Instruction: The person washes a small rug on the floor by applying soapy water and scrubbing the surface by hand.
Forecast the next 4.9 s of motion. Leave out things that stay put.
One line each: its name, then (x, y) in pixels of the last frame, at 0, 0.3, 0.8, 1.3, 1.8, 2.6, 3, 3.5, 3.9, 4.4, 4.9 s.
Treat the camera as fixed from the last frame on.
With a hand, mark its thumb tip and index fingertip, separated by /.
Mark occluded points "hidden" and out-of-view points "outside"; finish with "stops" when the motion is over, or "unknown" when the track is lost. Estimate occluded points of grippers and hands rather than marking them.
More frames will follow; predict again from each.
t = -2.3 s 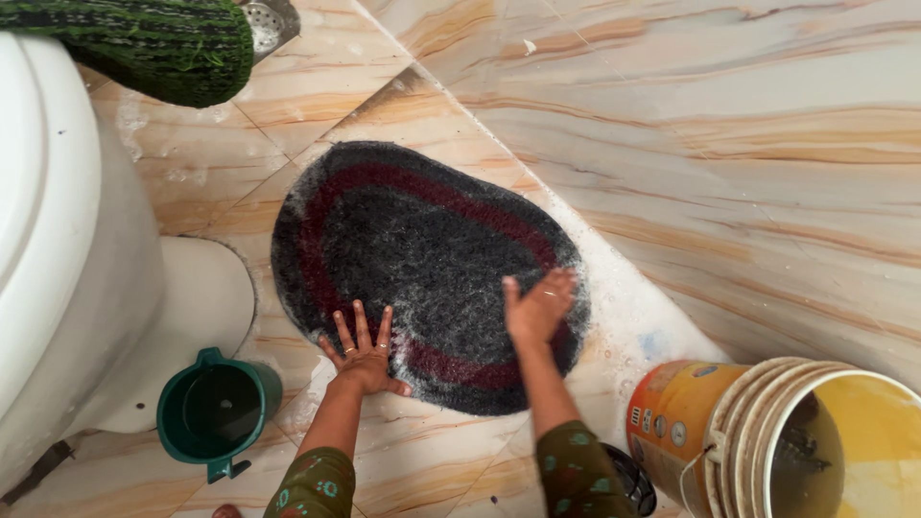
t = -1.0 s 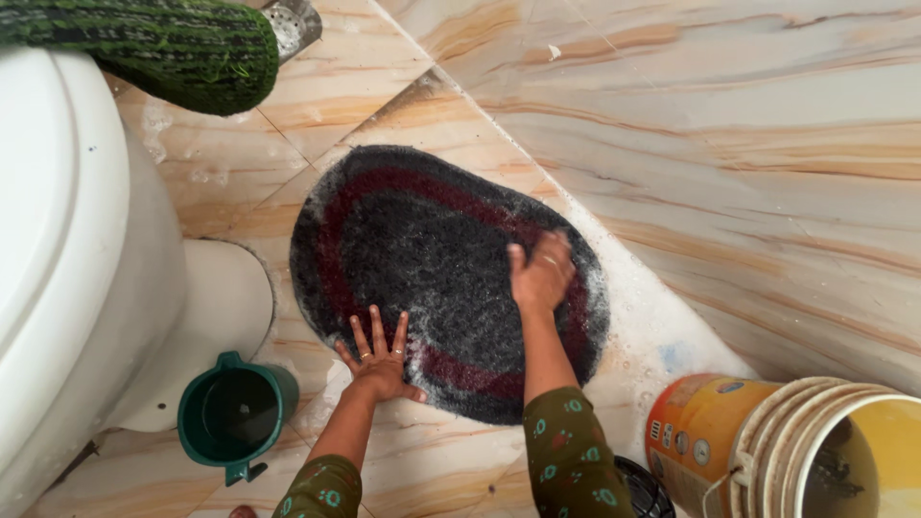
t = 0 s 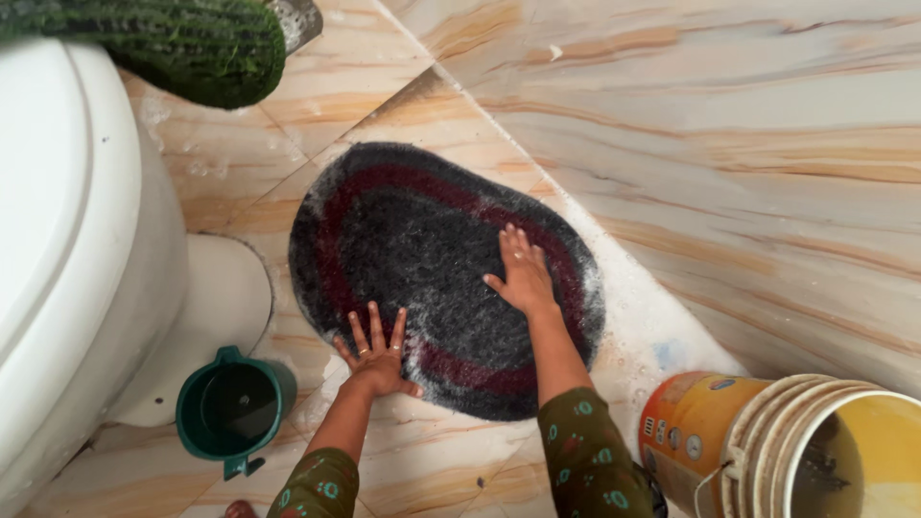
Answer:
left hand: (421, 397)/(399, 308) (432, 377)/(400, 312) (542, 313)/(537, 270) (433, 207)/(384, 181) (455, 225)/(426, 185) (410, 208)/(367, 175) (504, 252)/(482, 202) (393, 190)/(362, 164) (549, 269)/(526, 225) (413, 182)/(377, 153) (466, 206)/(442, 163)
right hand: (483, 276)/(508, 228) (507, 321)/(559, 284) (506, 352)/(558, 293) stops

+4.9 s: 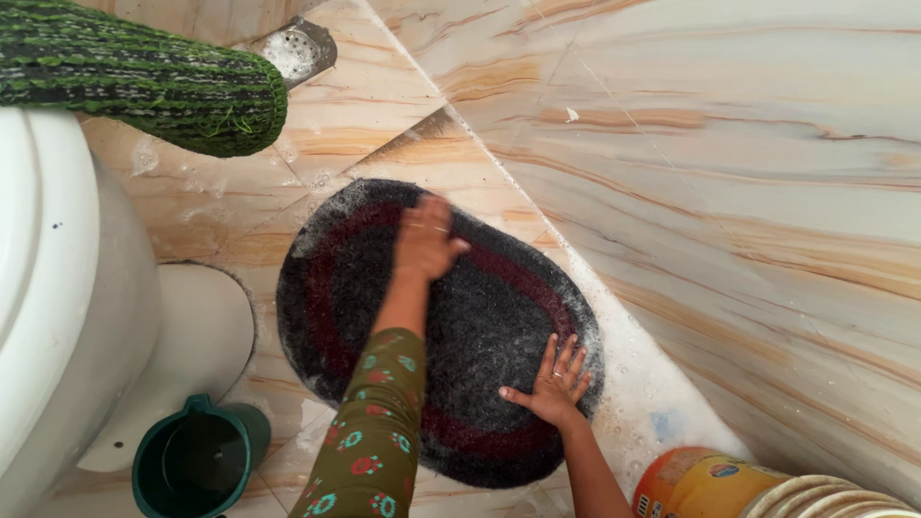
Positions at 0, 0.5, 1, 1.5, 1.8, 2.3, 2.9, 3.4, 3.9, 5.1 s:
left hand: (465, 244)/(444, 197) (437, 226)/(392, 185) (339, 224)/(278, 222) (517, 324)/(515, 275) (411, 273)/(388, 229) (455, 293)/(431, 243) (358, 365)/(307, 345) (350, 264)/(304, 228) (483, 476)/(474, 406) (386, 440)/(341, 351)
right hand: (499, 393)/(556, 337) (499, 392)/(556, 335) (499, 393)/(556, 336) (498, 393)/(558, 336) (500, 390)/(558, 335) (500, 389)/(557, 332) (499, 387)/(558, 332) (502, 392)/(560, 334) (503, 397)/(561, 343) (444, 481)/(469, 423)

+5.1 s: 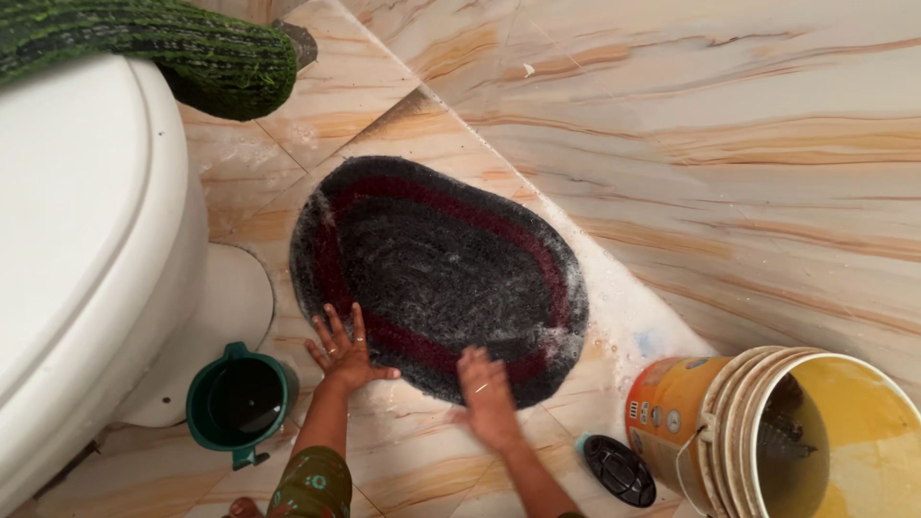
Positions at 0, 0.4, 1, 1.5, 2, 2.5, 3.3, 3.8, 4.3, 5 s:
right hand: (457, 408)/(474, 356) (525, 327)/(557, 297) (525, 311)/(555, 278) (451, 346)/(472, 294) (380, 404)/(385, 335) (442, 326)/(459, 280) (365, 348)/(380, 293) (482, 244)/(528, 226) (515, 270)/(537, 241) (517, 268)/(550, 240)

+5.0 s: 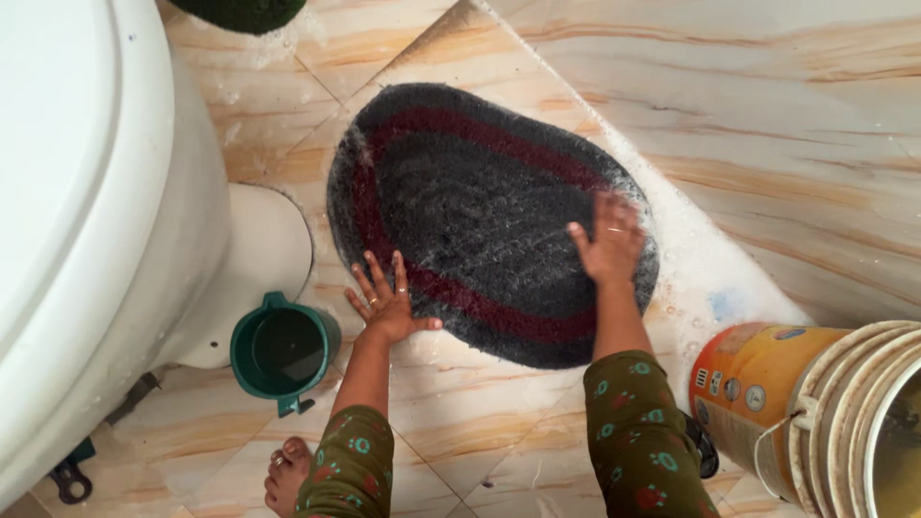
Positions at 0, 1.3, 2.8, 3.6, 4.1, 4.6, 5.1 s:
right hand: (566, 220)/(604, 187) (538, 241)/(568, 204) (565, 248)/(615, 231) (481, 232)/(514, 189) (567, 190)/(620, 168) (504, 205)/(524, 161) (464, 206)/(486, 148)

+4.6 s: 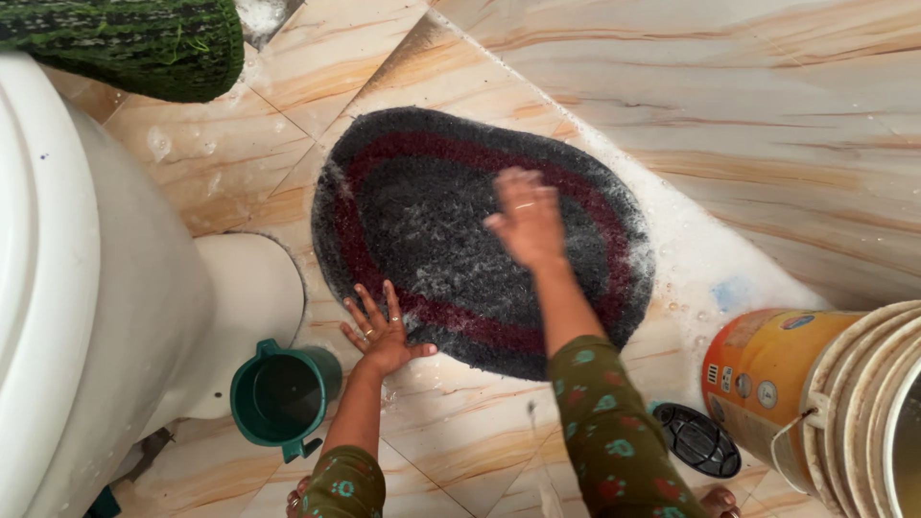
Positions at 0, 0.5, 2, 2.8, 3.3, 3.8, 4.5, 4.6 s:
right hand: (490, 223)/(506, 175) (448, 229)/(464, 167) (465, 341)/(466, 288) (534, 348)/(533, 295) (459, 316)/(495, 266) (570, 245)/(619, 221) (562, 232)/(620, 207) (512, 253)/(562, 226)

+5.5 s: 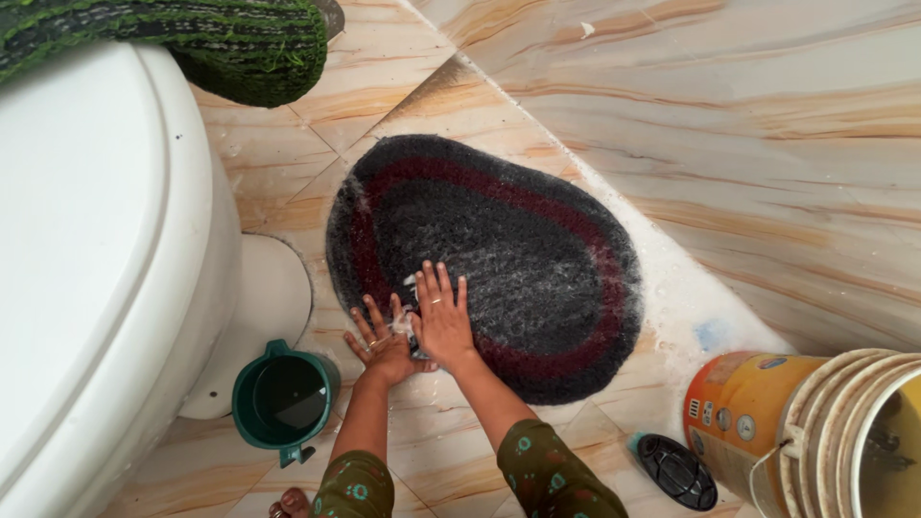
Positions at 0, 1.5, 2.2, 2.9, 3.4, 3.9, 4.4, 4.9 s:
dark grey oval rug with maroon ring: (484, 268) (484, 268) (467, 283) (424, 278) (423, 275) (423, 275) (420, 272) (440, 256)
left hand: (439, 371)/(395, 296) (437, 374)/(384, 302) (469, 410)/(446, 355) (476, 433)/(433, 372) (399, 325)/(386, 329) (416, 319)/(389, 310) (476, 320)/(447, 294) (538, 255)/(519, 226)
right hand: (409, 309)/(422, 263) (560, 300)/(607, 285) (565, 328)/(579, 317) (554, 400)/(592, 338) (552, 405)/(588, 339) (554, 410)/(588, 341) (544, 412)/(578, 350) (426, 323)/(457, 297)

